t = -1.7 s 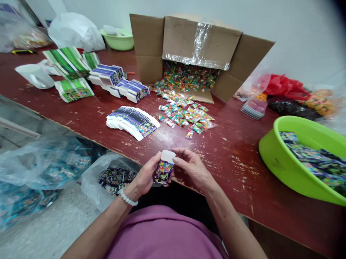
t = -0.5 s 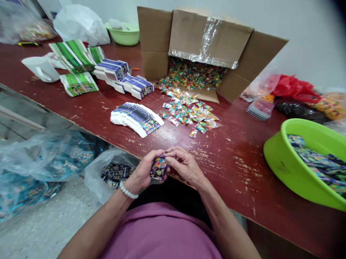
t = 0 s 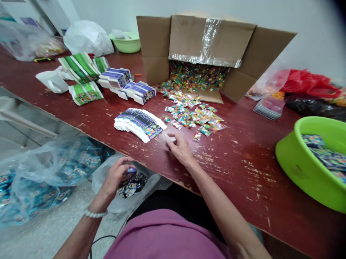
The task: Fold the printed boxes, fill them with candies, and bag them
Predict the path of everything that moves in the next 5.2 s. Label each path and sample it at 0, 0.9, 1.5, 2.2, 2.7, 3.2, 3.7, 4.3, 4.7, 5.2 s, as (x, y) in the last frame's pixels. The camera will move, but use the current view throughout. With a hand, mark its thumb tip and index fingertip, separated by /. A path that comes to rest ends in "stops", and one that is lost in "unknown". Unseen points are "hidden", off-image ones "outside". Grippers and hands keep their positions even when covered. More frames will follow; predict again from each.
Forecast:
purple printed candy box: (154, 131) (153, 132) (166, 170) (170, 161) (168, 170) (164, 170) (166, 169) (165, 166) (160, 157) (166, 158)
clear packet of colorful candies: (197, 136) (197, 136) (197, 136) (197, 136) (197, 136) (197, 136) (197, 136) (197, 136) (191, 144) (181, 156)
left hand: (130, 165)/(132, 162) (145, 142)/(142, 131) (170, 180)/(179, 174) (172, 161)/(164, 147) (169, 159)/(172, 156) (162, 151)/(174, 163) (163, 149)/(175, 160) (168, 150)/(171, 149) (165, 155)/(158, 144) (164, 155)/(155, 152)
right hand: (167, 141)/(166, 136) (165, 128)/(168, 130) (175, 149)/(176, 149) (175, 151)/(176, 149) (174, 154)/(175, 154) (172, 153)/(172, 159) (171, 155)/(170, 156) (174, 154)/(169, 151) (197, 141)/(194, 139) (189, 152)/(187, 152)

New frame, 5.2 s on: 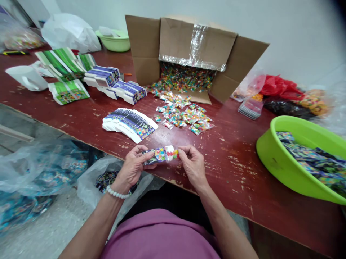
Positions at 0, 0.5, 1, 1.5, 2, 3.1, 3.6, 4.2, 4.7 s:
purple printed candy box: (157, 156) (165, 169) (164, 166) (164, 169) (161, 169) (156, 172) (158, 171) (151, 171) hidden
clear packet of colorful candies: (172, 155) (175, 155) (172, 158) (173, 161) (168, 162) hidden hidden hidden hidden
left hand: (155, 154)/(147, 151) (168, 176)/(170, 164) (167, 174)/(171, 161) (170, 176)/(173, 164) (163, 153)/(169, 161) (155, 149)/(168, 154) (159, 151)/(169, 160) (155, 155)/(161, 152) (128, 150)/(126, 140)
right hand: (179, 150)/(178, 150) (182, 151)/(179, 151) (178, 155)/(173, 156) (180, 156)/(177, 157) (173, 154)/(174, 151) (163, 163)/(160, 166) (161, 158)/(162, 161) (155, 168)/(154, 163) (150, 130)/(156, 126)

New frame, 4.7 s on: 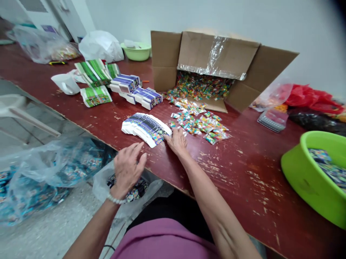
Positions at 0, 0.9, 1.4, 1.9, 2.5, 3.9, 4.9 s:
purple printed candy box: (159, 137) (171, 174) (174, 171) (179, 165) (173, 178) (168, 177) (166, 180)
left hand: (144, 154)/(142, 144) (173, 170)/(182, 173) (182, 172)/(181, 174) (177, 167)/(170, 147) (173, 164)/(174, 161) (170, 158)/(176, 153) (170, 160)/(179, 160)
right hand: (165, 135)/(170, 131) (181, 154)/(181, 153) (182, 164)/(179, 157) (181, 156)/(185, 150) (177, 160)/(179, 166) (174, 163)/(173, 167) (171, 165)/(172, 167)

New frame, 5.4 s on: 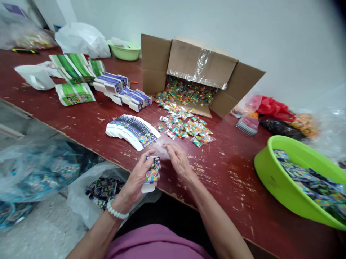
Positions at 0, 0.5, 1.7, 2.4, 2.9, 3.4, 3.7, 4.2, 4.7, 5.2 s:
purple printed candy box: (152, 171) (142, 166) (154, 181) (158, 190) (157, 190) (157, 191) (145, 190) hidden hidden hidden
purple printed candy box: (146, 139) (146, 139) (146, 139) (146, 139) (146, 139) (146, 139) (146, 139) (148, 139) (149, 141) (158, 174)
clear packet of colorful candies: (170, 135) (170, 159) (169, 177) hidden hidden hidden hidden hidden hidden hidden
left hand: (154, 158)/(155, 152) (146, 162)/(140, 153) (158, 192)/(163, 182) (164, 173)/(167, 180) (160, 167)/(168, 173) (161, 169)/(168, 179) (150, 171)/(156, 168) (109, 172)/(110, 167) (120, 163)/(121, 154) (162, 170)/(165, 178)
right hand: (165, 148)/(159, 147) (177, 158)/(174, 153) (172, 178)/(170, 174) (165, 180)/(164, 173) (165, 180)/(163, 178) (165, 179)/(160, 180) (153, 190)/(149, 179) (149, 140)/(158, 136) (160, 139)/(161, 140) (171, 161)/(169, 162)

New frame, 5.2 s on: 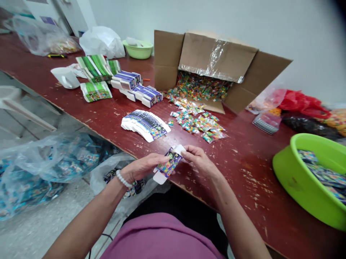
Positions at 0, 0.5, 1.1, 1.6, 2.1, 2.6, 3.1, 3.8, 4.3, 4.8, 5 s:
purple printed candy box: (169, 163) (169, 167) (171, 163) (168, 174) (166, 172) (166, 170) (162, 156) (161, 158) (173, 177) (169, 175) (169, 177)
clear packet of colorful candies: hidden hidden hidden hidden hidden hidden (193, 130) (186, 154) hidden hidden hidden
left hand: (172, 160)/(175, 168) (179, 173)/(179, 173) (171, 163)/(163, 146) (171, 161)/(167, 160) (165, 153)/(174, 163) (169, 154)/(177, 161) (167, 151)/(165, 150) (161, 158)/(154, 152) (179, 184)/(180, 170) (173, 170)/(178, 163) (172, 162)/(180, 168)
right hand: (181, 152)/(179, 155) (175, 164)/(172, 152) (175, 156)/(180, 148) (173, 159)/(173, 151) (173, 157)/(170, 160) (173, 158)/(173, 161) (193, 138)/(188, 132) (193, 154)/(193, 155) (181, 164)/(179, 163) (179, 164)/(178, 160) (176, 166)/(176, 164)

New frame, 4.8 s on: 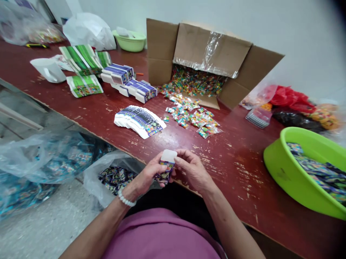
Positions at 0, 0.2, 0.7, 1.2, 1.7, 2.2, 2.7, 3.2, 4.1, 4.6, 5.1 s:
purple printed candy box: (165, 170) (165, 172) (163, 172) (163, 172) (159, 167) hidden hidden hidden hidden hidden hidden
purple printed candy box: (154, 128) (154, 128) (154, 128) (154, 128) (154, 128) (153, 129) (152, 128) (164, 165) (171, 160) (167, 168) (163, 169)
left hand: (169, 166)/(174, 158) (168, 157)/(176, 163) (165, 153)/(175, 159) (163, 151)/(174, 168) (161, 153)/(165, 157) (116, 158)/(116, 155) (128, 143)/(125, 133) (167, 168)/(178, 171) (171, 162)/(163, 143) (169, 160)/(169, 156) (163, 152)/(171, 155)
right hand: (175, 159)/(174, 155) (172, 161)/(172, 159) (174, 164)/(170, 165) (169, 160)/(168, 164) (153, 181)/(156, 158) (158, 128)/(164, 124) (162, 127)/(165, 129) (174, 148)/(173, 148) (176, 152)/(180, 145) (174, 155)/(174, 151) (172, 155)/(170, 160)

